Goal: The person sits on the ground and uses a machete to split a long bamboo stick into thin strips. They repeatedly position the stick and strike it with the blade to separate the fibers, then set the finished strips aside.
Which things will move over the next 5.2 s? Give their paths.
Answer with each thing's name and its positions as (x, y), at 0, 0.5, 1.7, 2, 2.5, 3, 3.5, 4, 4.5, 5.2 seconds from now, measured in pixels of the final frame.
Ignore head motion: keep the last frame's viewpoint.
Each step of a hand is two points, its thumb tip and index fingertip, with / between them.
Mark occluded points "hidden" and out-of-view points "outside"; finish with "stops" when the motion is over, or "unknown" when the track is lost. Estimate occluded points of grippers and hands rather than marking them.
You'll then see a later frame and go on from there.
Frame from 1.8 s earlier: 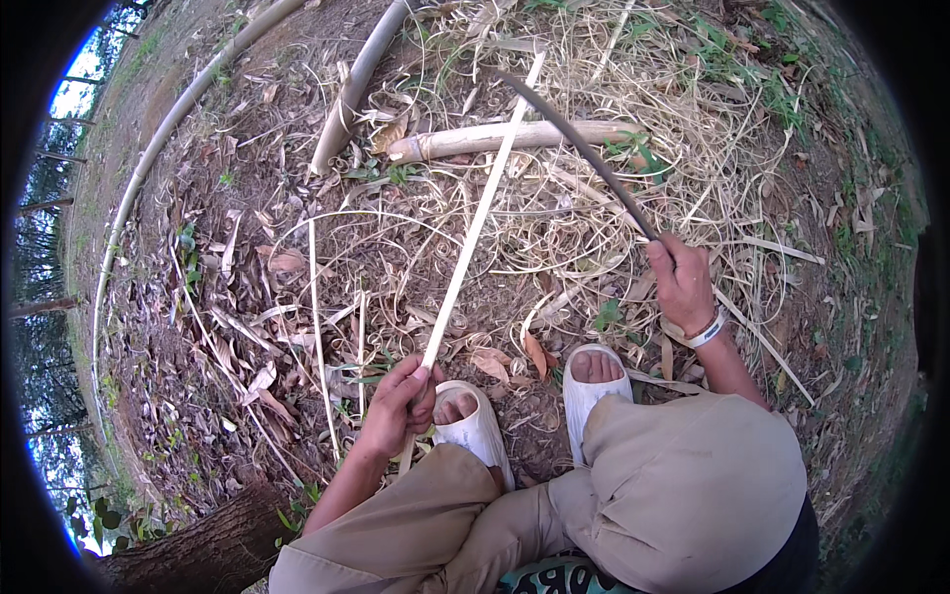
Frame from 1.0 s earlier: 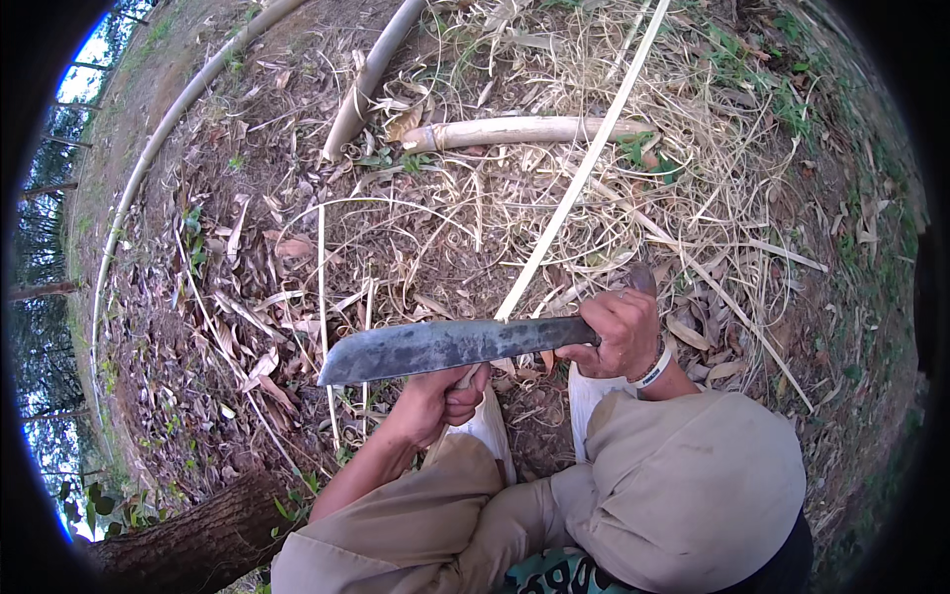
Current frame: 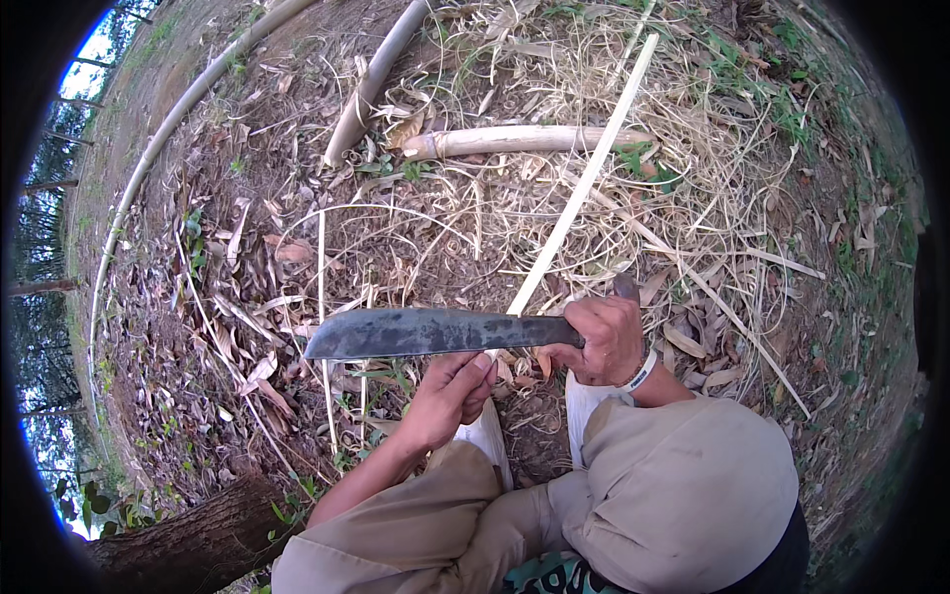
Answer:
dark steel machete: (468, 331) (629, 183) (666, 135) (718, 143) (450, 360) (638, 145) (473, 354) (467, 356) (588, 217) (656, 169)
long flat pale bamboo strip: (558, 238) (517, 283) (584, 320) (501, 244) (556, 231) (550, 312) (521, 246) (552, 251) (540, 282) (493, 276)
left hand: (484, 358)/(488, 382) (423, 405)/(427, 428) (461, 435)/(466, 452) (450, 359)/(455, 378) (477, 346)/(487, 364) (467, 394)/(471, 424) (472, 355)/(487, 381) (487, 373)/(489, 371) (468, 392)/(463, 402) (403, 438)/(407, 437)
right hand: (537, 354)/(579, 329) (666, 231)/(686, 248) (689, 200)/(696, 225) (718, 231)/(711, 255) (512, 373)/(546, 343) (667, 214)/(680, 238) (528, 373)/(565, 357) (526, 374)/(559, 352) (637, 269)/(654, 282) (682, 229)/(688, 256)

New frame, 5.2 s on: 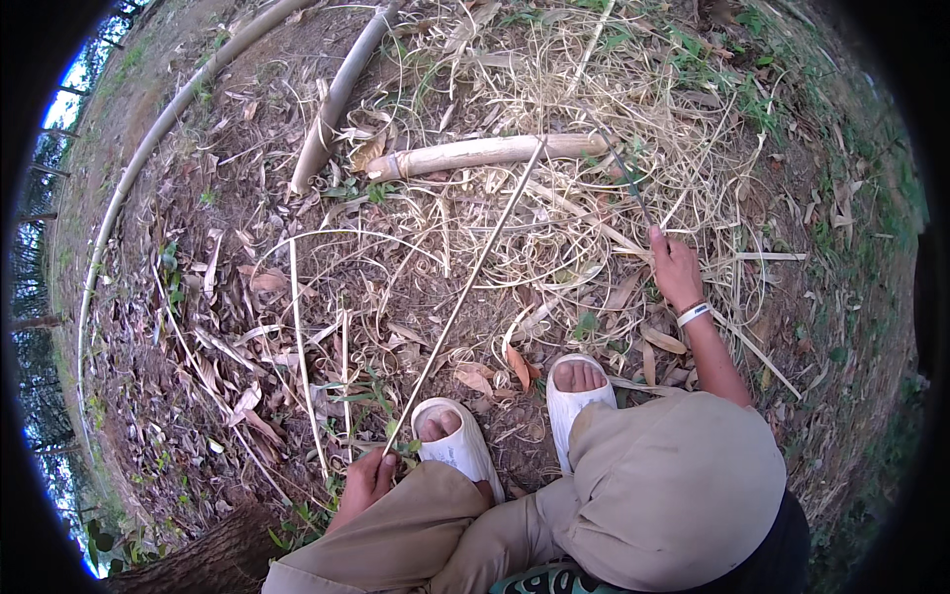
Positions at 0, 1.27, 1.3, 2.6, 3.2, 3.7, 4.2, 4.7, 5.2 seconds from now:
dark steel machete: (623, 172) (418, 368) (414, 379) (563, 258) (548, 237) (468, 344) (498, 353) (695, 167) (485, 317)
long flat pale bamboo strip: (466, 291) (531, 244) (530, 245) (450, 269) (492, 300) (491, 233) (517, 264) (483, 305) (487, 250)
left hand: (390, 457)/(394, 455) (460, 379)/(461, 398) (463, 378)/(465, 395) (410, 366)/(417, 386) (428, 406)/(425, 432) (439, 364)/(447, 378) (453, 386)/(457, 406) (414, 436)/(422, 450) (447, 358)/(451, 382)
right hand: (653, 230)/(661, 256) (488, 374)/(526, 350) (479, 386)/(518, 358) (614, 316)/(636, 318) (606, 265)/(633, 262) (535, 361)/(567, 346) (556, 358)/(592, 326) (707, 219)/(712, 240) (553, 329)/(585, 326)

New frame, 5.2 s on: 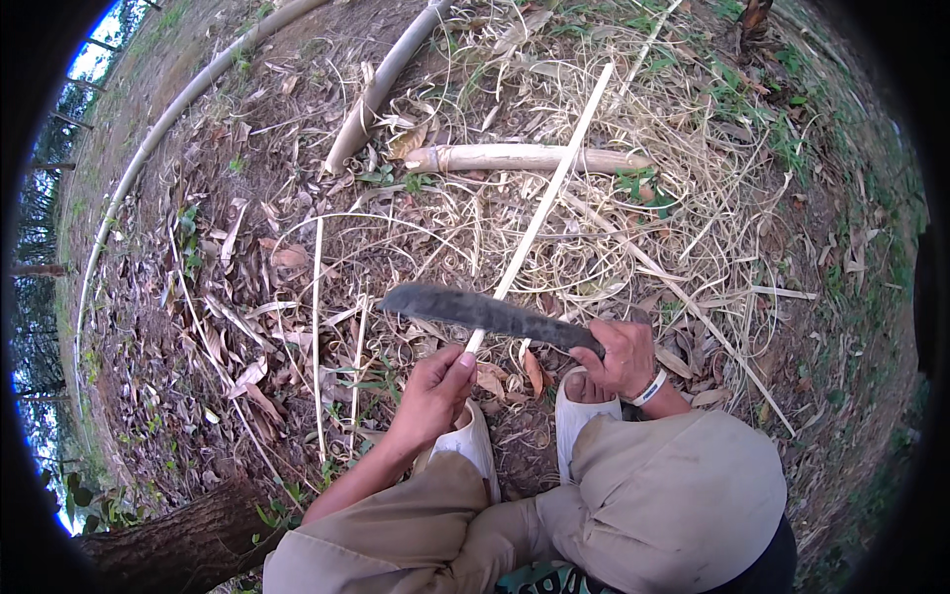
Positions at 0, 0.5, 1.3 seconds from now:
dark steel machete: (508, 319) (498, 309) (547, 244)
long flat pale bamboo strip: (521, 254) (506, 252) (491, 284)
left hand: (469, 356)/(469, 380) (456, 360)/(458, 385) (444, 384)/(442, 412)
right hand: (574, 339)/(603, 340) (563, 348)/(594, 345) (599, 294)/(622, 300)

